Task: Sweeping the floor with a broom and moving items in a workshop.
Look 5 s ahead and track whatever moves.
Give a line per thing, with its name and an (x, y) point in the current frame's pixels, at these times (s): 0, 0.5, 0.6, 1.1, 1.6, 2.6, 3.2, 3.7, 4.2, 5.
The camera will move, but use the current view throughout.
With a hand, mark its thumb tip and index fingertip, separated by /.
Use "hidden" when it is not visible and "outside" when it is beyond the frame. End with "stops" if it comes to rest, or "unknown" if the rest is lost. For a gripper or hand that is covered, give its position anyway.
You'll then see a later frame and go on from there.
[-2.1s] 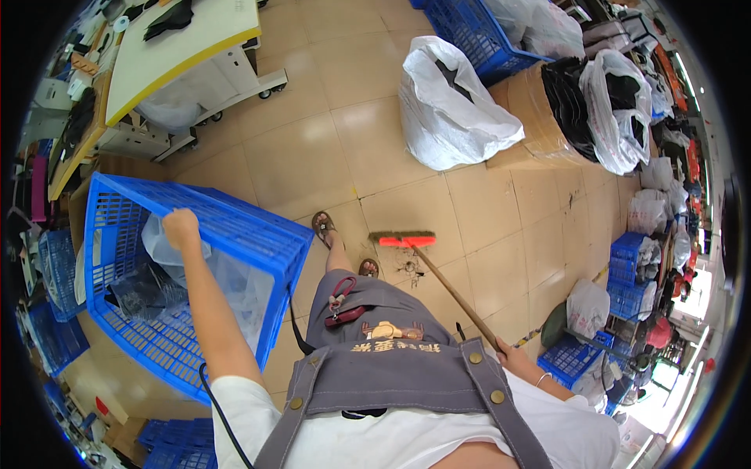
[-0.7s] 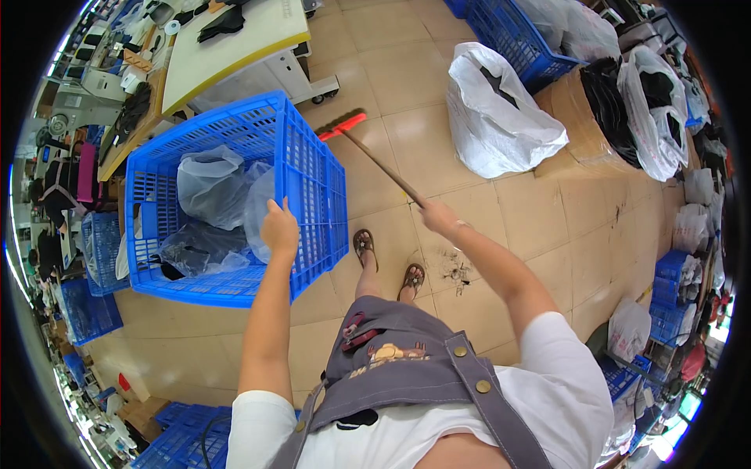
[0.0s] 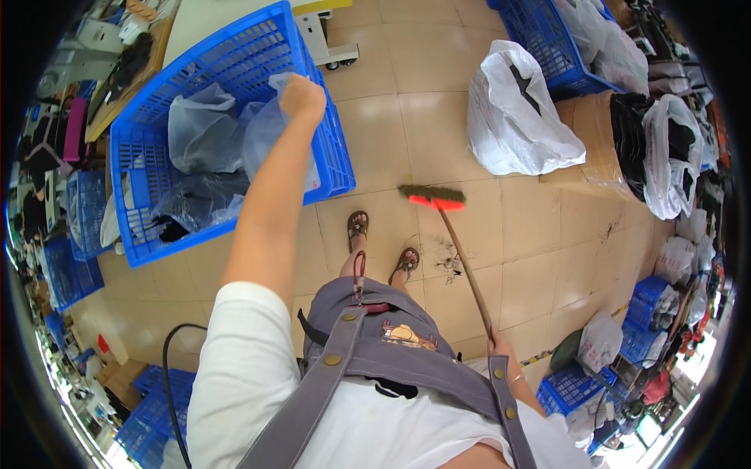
broom with red head and wooden handle: (464, 260) (462, 277) (461, 277) (455, 266) (457, 185) (389, 294) (288, 261) (375, 298) (433, 291) (492, 327)
stack of blue crates holding clear plastic bags: (229, 141) (237, 148) (234, 144) (244, 124) (250, 120) (250, 128) (271, 120) stops
left hand: (307, 78)/(297, 87) (344, 143)/(333, 147) (339, 128)/(329, 133) (350, 76)/(346, 76) (367, 98)/(347, 90) (375, 154)/(356, 146) (284, 402)/(289, 402) (282, 347)/(283, 343) (298, 371)/(301, 371) (350, 297)/(347, 296)
right hand: (489, 343)/(493, 326) (478, 350)/(483, 334) (480, 344)/(484, 327) (497, 334)/(502, 320) (486, 254)/(489, 239) (459, 332)/(450, 315) (341, 270)/(325, 260) (452, 342)/(443, 326) (469, 343)/(470, 328) (474, 399)/(481, 387)

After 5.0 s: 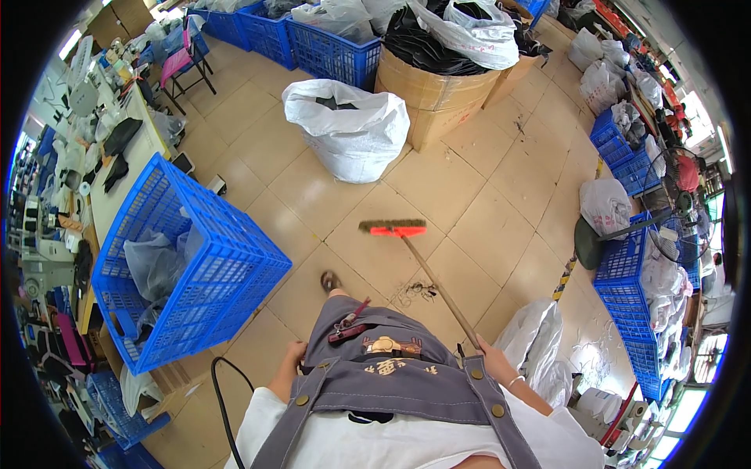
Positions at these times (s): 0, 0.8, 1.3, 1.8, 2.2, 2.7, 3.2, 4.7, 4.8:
broom with red head and wooden handle: (432, 279) (443, 203) (455, 142) (485, 158) (463, 151) (459, 151) (451, 152) (375, 97) (388, 99)
white woven sack with dark pieces inside: (349, 127) (349, 127) (349, 127) (349, 127) (349, 127) (346, 120) (348, 115) (311, 140) (311, 139)
left hand: (307, 343)/(307, 344) (353, 162)/(352, 165) (376, 141)/(373, 140) (377, 163)/(377, 168) (374, 136)/(373, 156) (380, 123)/(379, 124) (389, 124)/(378, 135) (305, 188)/(293, 207) (302, 186)/(289, 206)
right hand: (479, 354)/(479, 338) (459, 285)/(465, 271) (491, 184)/(489, 177) (539, 193)/(533, 188) (500, 187)/(495, 177) (497, 189)/(495, 185) (483, 192)/(484, 187) (390, 108)/(389, 110) (409, 113)/(407, 116)

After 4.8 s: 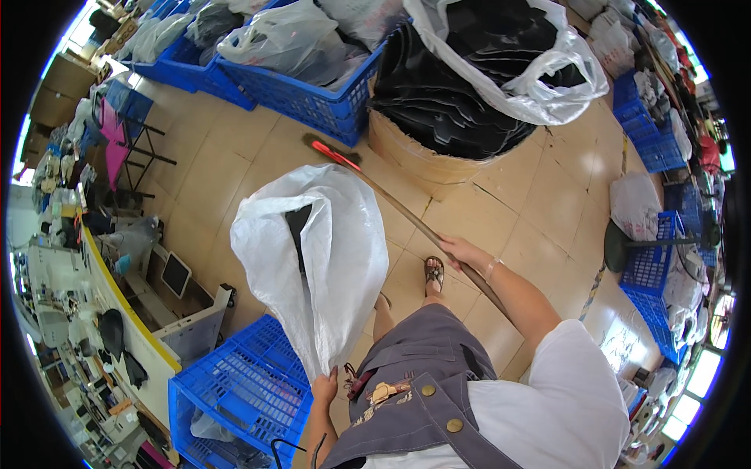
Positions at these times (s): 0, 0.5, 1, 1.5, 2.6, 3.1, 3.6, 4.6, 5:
broom with red head and wooden handle: (405, 211) (478, 284) (454, 250) (474, 301) (537, 293) (553, 253) (539, 253) (507, 360) (477, 347)
white woven sack with dark pieces inside: (311, 252) (313, 252) (315, 251) (316, 247) (355, 229) (374, 224) (366, 226) stops
left hand: (336, 367)/(329, 380) (328, 356)/(321, 365) (329, 350)/(318, 363) (327, 340)/(316, 348) (362, 222)/(358, 226) (411, 185)/(412, 193) (343, 271)/(331, 262) (287, 319)/(288, 319) (308, 328)/(309, 328)
right hand: (442, 244)/(436, 235) (533, 357)/(528, 342) (494, 291)/(484, 287) (516, 362)/(513, 346) (536, 372)/(541, 359) (550, 321)/(556, 309) (540, 320)/(545, 303) (524, 427)/(529, 406) (493, 411)/(496, 392)

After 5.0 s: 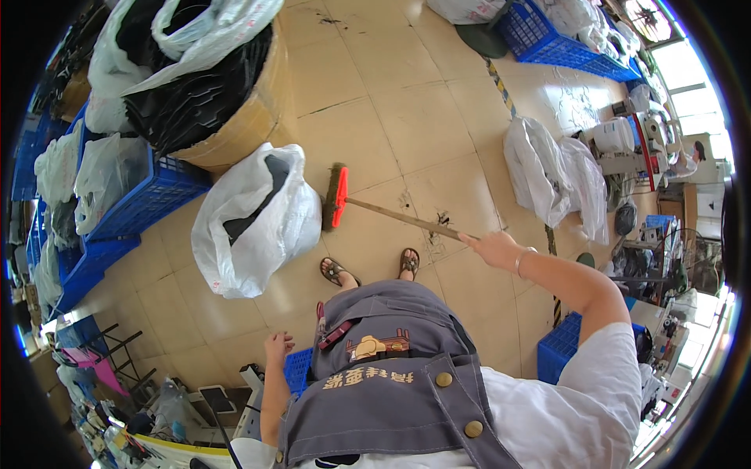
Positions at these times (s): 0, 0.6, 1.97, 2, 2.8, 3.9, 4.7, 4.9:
broom with red head and wooden handle: (401, 217) (498, 239) (502, 242) (503, 248) (512, 389) (473, 445) (458, 458) outside
left hand: (283, 333)/(286, 334) (331, 326)/(333, 328) (330, 276)/(330, 277) (329, 261)/(329, 262) (378, 193)/(372, 192) (561, 298)/(559, 298) (553, 366)/(551, 363) (552, 376)/(550, 375)
right hand: (482, 252)/(465, 234) (571, 282)/(555, 263) (524, 300)/(524, 286) (521, 307)/(521, 293) (514, 407)/(513, 394) (460, 454)/(461, 457) outside outside

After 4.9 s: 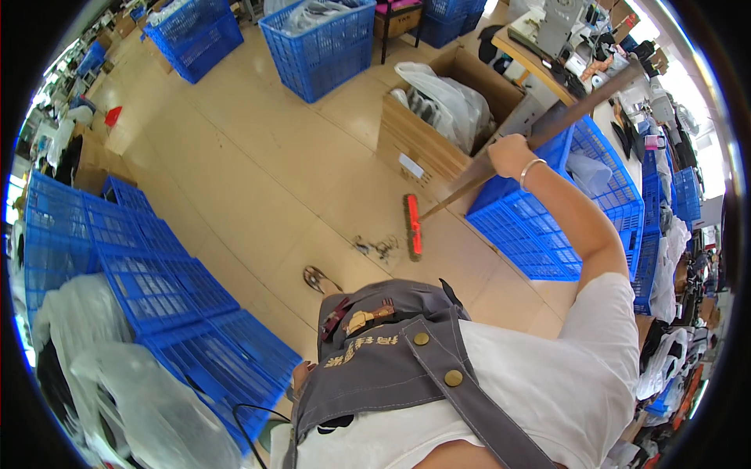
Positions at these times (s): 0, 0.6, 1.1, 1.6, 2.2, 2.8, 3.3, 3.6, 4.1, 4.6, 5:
broom with red head and wooden handle: (487, 172) (384, 122) (343, 57) outside outside outside outside outside outside outside outside
left hand: (311, 363)/(310, 360) (236, 258)/(239, 261) (210, 202)/(214, 205) (213, 169)/(217, 173) (204, 93)/(207, 97) (216, 98)/(219, 101) (203, 76)/(205, 79) (197, 101)/(201, 104) (218, 115)/(222, 114) (200, 102)/(203, 105) (257, 109)/(259, 109)
right hand: (500, 164)/(502, 162) (407, 144)/(410, 144) (375, 73)/(378, 74) (311, 17)/(315, 15) outside outside outside (291, 8)/(294, 7) (211, 47)/(213, 49) (169, 108)/(167, 112) (163, 162)/(166, 166)

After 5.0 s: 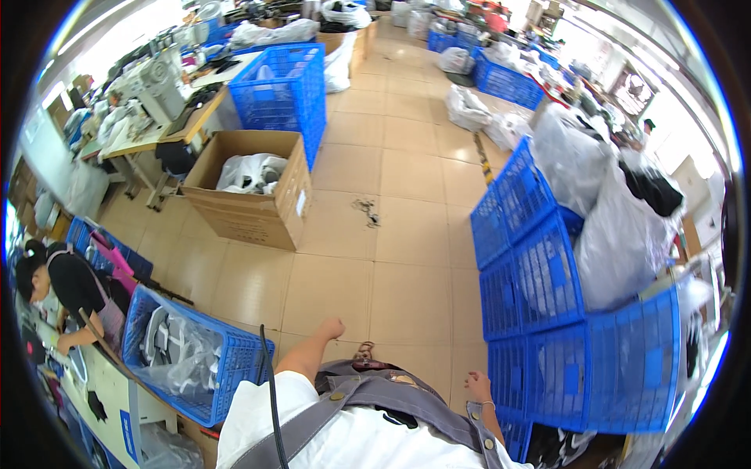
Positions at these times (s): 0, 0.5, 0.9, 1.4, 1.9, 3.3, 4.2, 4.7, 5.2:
left hand: (342, 330)/(340, 332) (346, 317)/(344, 320) (399, 190)/(398, 194) (335, 198)/(336, 202) (402, 127)/(401, 130) (343, 79)/(341, 83) (308, 80)/(310, 83) (283, 76)/(283, 79) (254, 81)/(256, 82)
right hand: (472, 380)/(471, 377) (473, 348)/(472, 348) (478, 224)/(477, 226) (466, 210)/(465, 211) (462, 149)/(462, 151) (381, 67)/(380, 69) (335, 64)/(334, 66) (293, 59)/(293, 61) (285, 72)/(287, 73)

